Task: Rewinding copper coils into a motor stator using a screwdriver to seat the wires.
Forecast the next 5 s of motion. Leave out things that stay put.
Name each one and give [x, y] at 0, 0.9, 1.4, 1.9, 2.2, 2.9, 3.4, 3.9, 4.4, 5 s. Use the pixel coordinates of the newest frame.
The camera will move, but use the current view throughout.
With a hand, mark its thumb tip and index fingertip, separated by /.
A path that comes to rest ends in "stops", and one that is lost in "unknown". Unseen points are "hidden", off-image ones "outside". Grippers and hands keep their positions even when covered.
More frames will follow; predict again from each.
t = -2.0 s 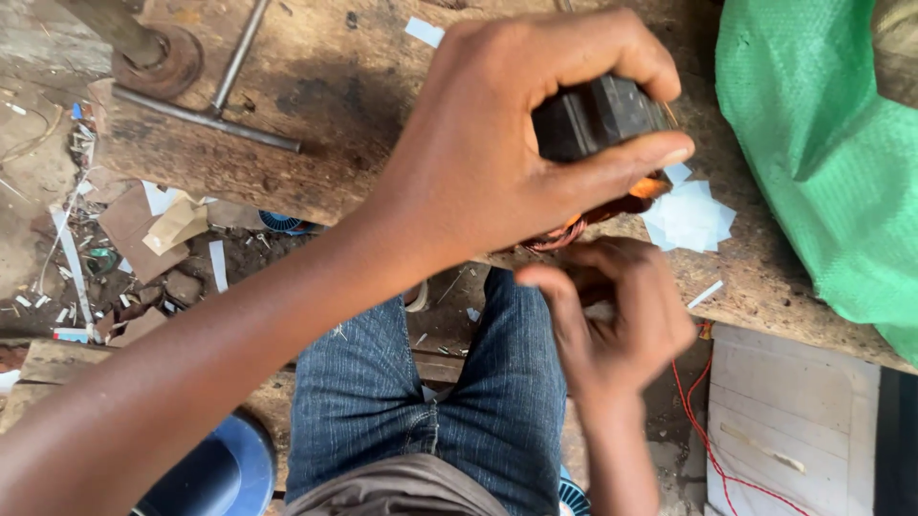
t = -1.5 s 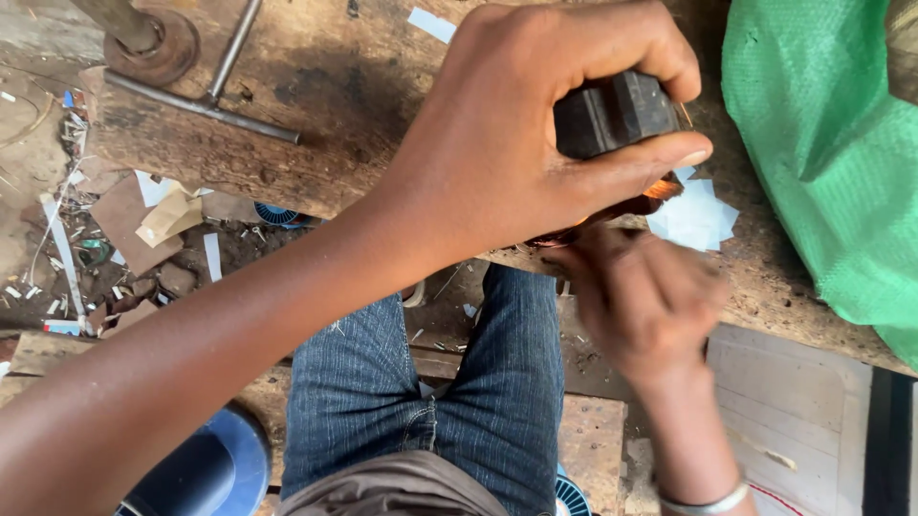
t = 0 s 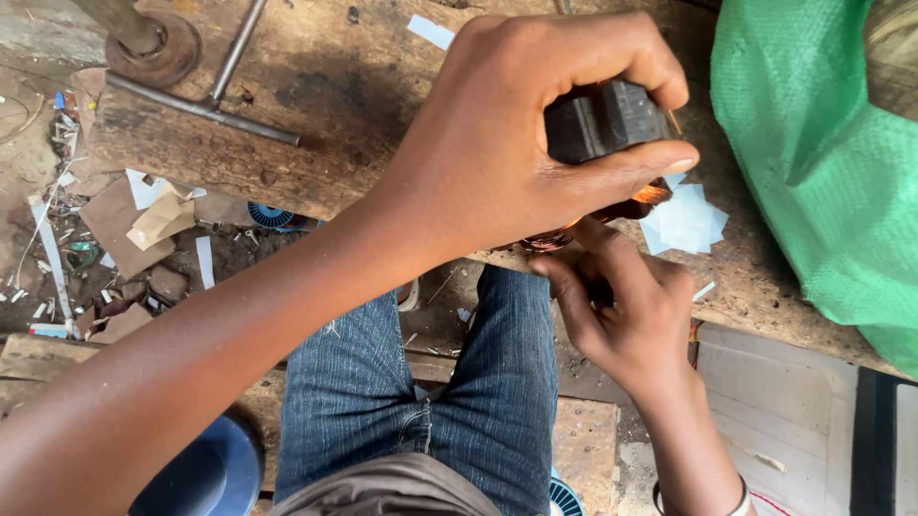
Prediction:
motor stator with copper windings: [602, 151] [609, 157] [602, 152] [588, 161] [593, 165] [607, 156] [608, 165] [612, 127] [602, 145] [603, 161]
left hand: [682, 158]/[654, 108] [675, 170]/[650, 118] [656, 159]/[636, 113] [646, 157]/[625, 117] [653, 172]/[634, 128] [661, 160]/[644, 116] [673, 170]/[661, 122] [699, 130]/[646, 89] [664, 146]/[628, 90] [666, 174]/[642, 100]
right hand: [540, 267]/[571, 227] [551, 252]/[563, 233] [523, 253]/[548, 236] [541, 261]/[571, 243] [527, 268]/[548, 245] [555, 281]/[561, 254] [583, 244]/[583, 260] outside/[913, 307] [594, 227]/[656, 232] [663, 269]/[654, 287]

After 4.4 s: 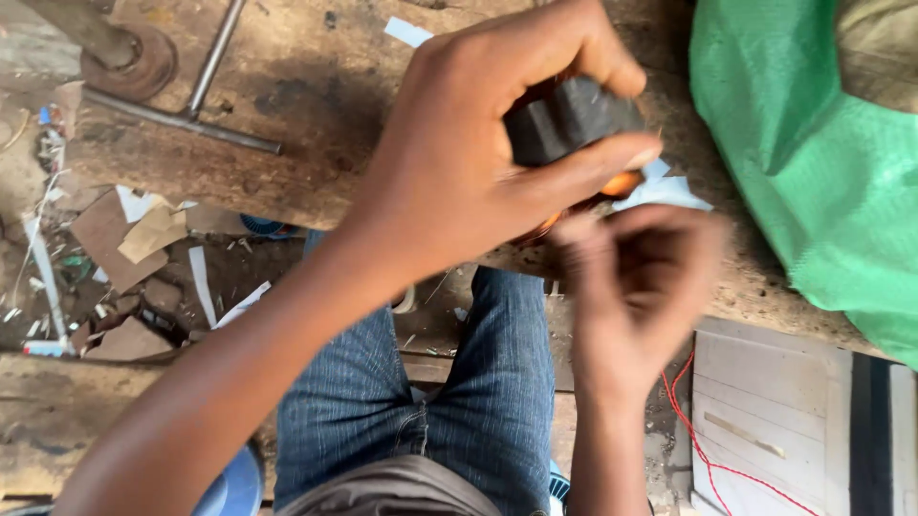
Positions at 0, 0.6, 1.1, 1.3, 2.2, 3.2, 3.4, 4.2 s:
motor stator with copper windings: [571, 140] [573, 157] [591, 174] [596, 131] [560, 130] [592, 123] [614, 120] [584, 132]
left hand: [630, 140]/[592, 87] [635, 167]/[607, 96] [700, 182]/[664, 58] [701, 179]/[618, 79] [652, 126]/[584, 130] [685, 127]/[581, 129] [710, 141]/[594, 130] [679, 155]/[593, 121]
right hand: [573, 222]/[633, 224] [641, 261]/[635, 278] [750, 94]/[652, 121] [773, 134]/[751, 135] [505, 239]/[495, 229] [513, 231]/[509, 245] [509, 254]/[516, 254] [519, 242]/[514, 241]

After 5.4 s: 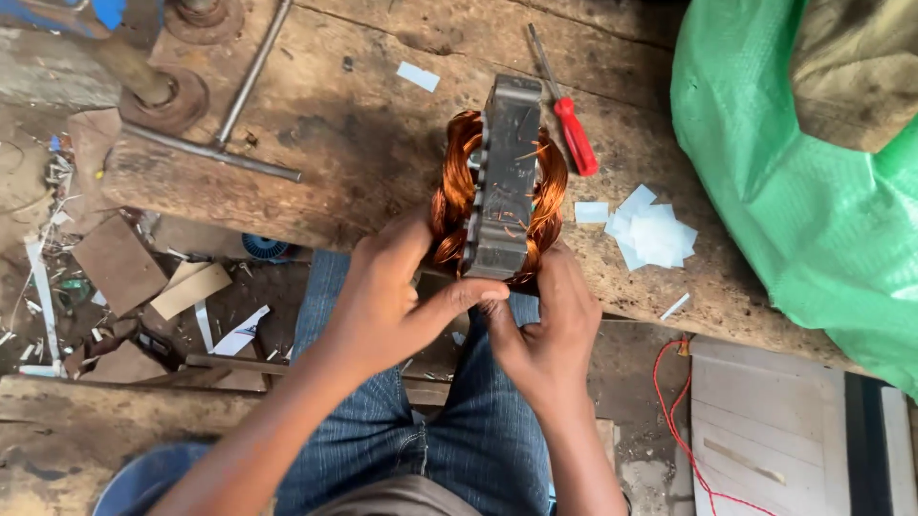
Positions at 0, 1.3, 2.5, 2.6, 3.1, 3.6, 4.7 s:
motor stator with copper windings: [503, 183] [515, 196] [571, 187] [553, 212] [572, 173] [576, 169] [558, 191]
red-handled screwdriver: [562, 105] hidden [656, 96] [777, 172] [539, 362] [514, 321] [541, 342]
left hand: [501, 293]/[479, 231] [575, 96]/[555, 89] [630, 225]/[554, 147] [600, 240]/[545, 150] [631, 220]/[616, 125] [629, 210]/[611, 130] [610, 252]/[521, 160]
right hand: [489, 294]/[521, 268] [616, 66]/[560, 92] [667, 122]/[681, 138] [758, 210]/[766, 180] [498, 332]/[521, 295] [505, 316]/[524, 244] [526, 360]/[533, 319]

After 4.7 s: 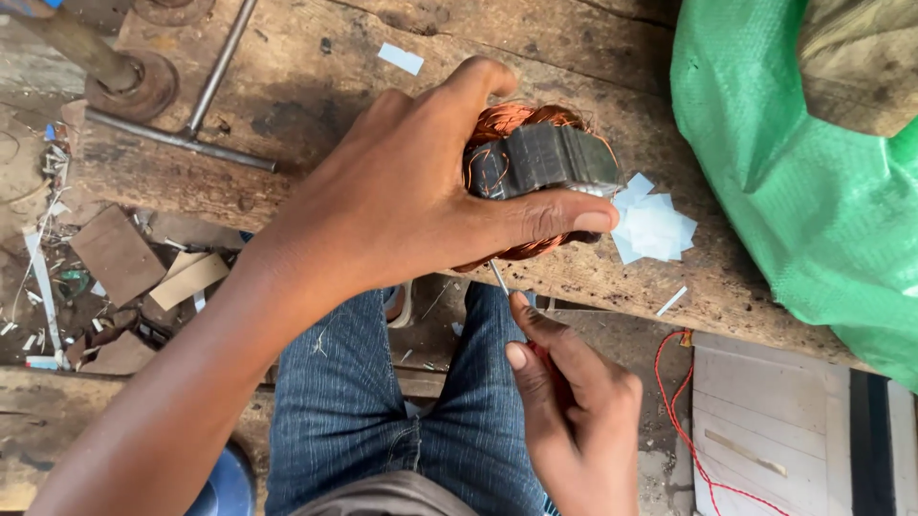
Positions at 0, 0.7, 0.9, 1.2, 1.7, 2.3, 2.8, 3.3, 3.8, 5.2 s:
motor stator with copper windings: [538, 172] [532, 140] [521, 134] [495, 142] [511, 155] [517, 162] [497, 164] [547, 175] [573, 173] [465, 160]
red-handled screwdriver: [528, 333] [495, 275] [481, 249] [476, 240] hidden hidden [533, 373] [557, 339] [558, 344] [493, 264]
left hand: [590, 238]/[501, 138] [586, 188]/[544, 69] [555, 164]/[550, 71] [538, 132]/[521, 76] [546, 188]/[536, 97] [562, 157]/[532, 83] [576, 156]/[498, 164] [633, 193]/[539, 181] [650, 214]/[568, 140] [505, 166]/[511, 112]
right hand: [511, 352]/[519, 309] [464, 316]/[493, 319] [462, 330]/[485, 355] [463, 284]/[490, 330] [450, 320]/[486, 348] [508, 311]/[524, 354] [520, 470]/[537, 477] [648, 423]/[618, 466] [663, 416]/[612, 467] [497, 352]/[513, 386]

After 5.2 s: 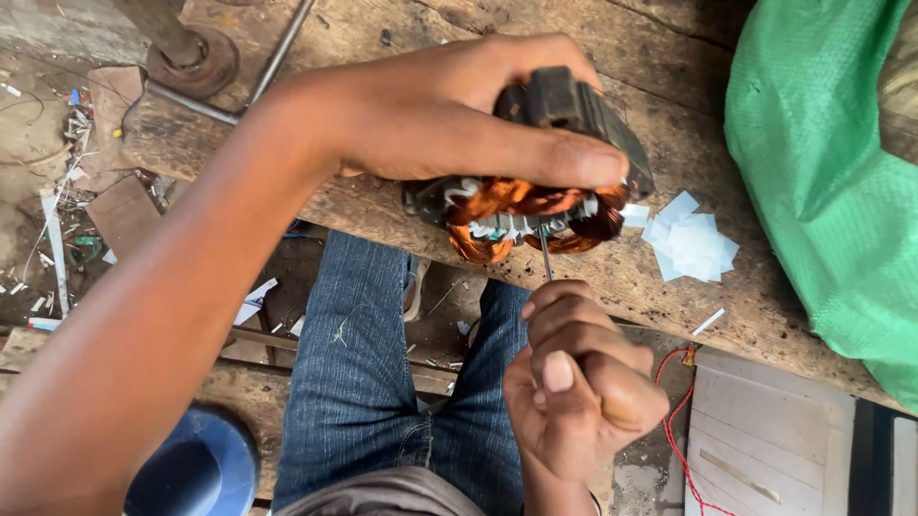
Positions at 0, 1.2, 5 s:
red-handled screwdriver: [548, 272] [550, 272] [660, 80]
left hand: [597, 177]/[583, 118] [623, 185]/[565, 157] outside/[10, 446]
right hand: [550, 364]/[555, 398] [524, 363]/[546, 388] [325, 471]/[333, 412]

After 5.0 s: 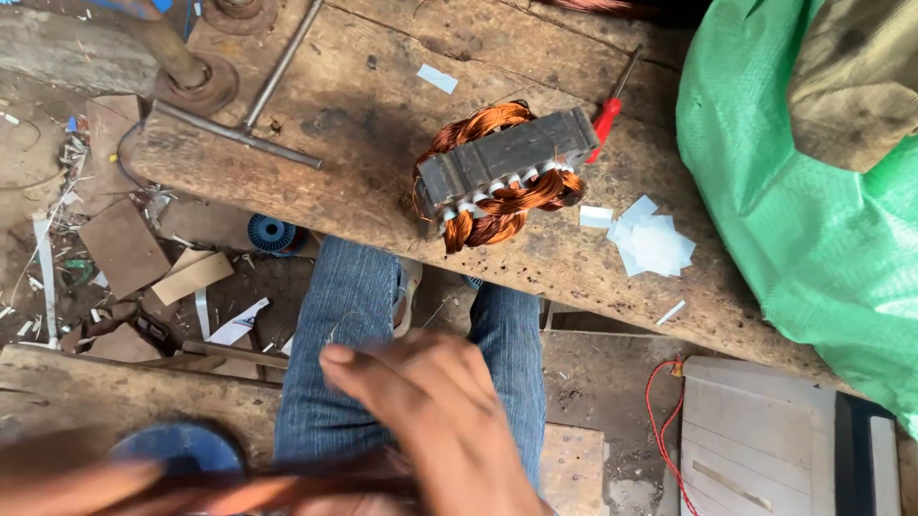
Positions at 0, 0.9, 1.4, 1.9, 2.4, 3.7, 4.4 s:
motor stator with copper windings: [502, 168] [502, 168] [502, 168] [502, 168] [520, 170] [519, 198] [532, 201]
loose copper wire coil: [273, 490] [520, 398] [493, 381] [583, 396] [646, 347] [666, 353] [652, 329]
left hand: [10, 458]/[46, 432] [442, 385]/[484, 294] [383, 298]/[377, 353] [559, 359]/[556, 408] [534, 156]/[521, 158] [473, 192]/[516, 173] [488, 146]/[502, 102]
right hand: [351, 408]/[359, 355] [559, 379]/[533, 390] [600, 473]/[602, 462] [521, 416]/[630, 364] [542, 346]/[659, 256] [515, 286]/[581, 235] [556, 296]/[556, 277]

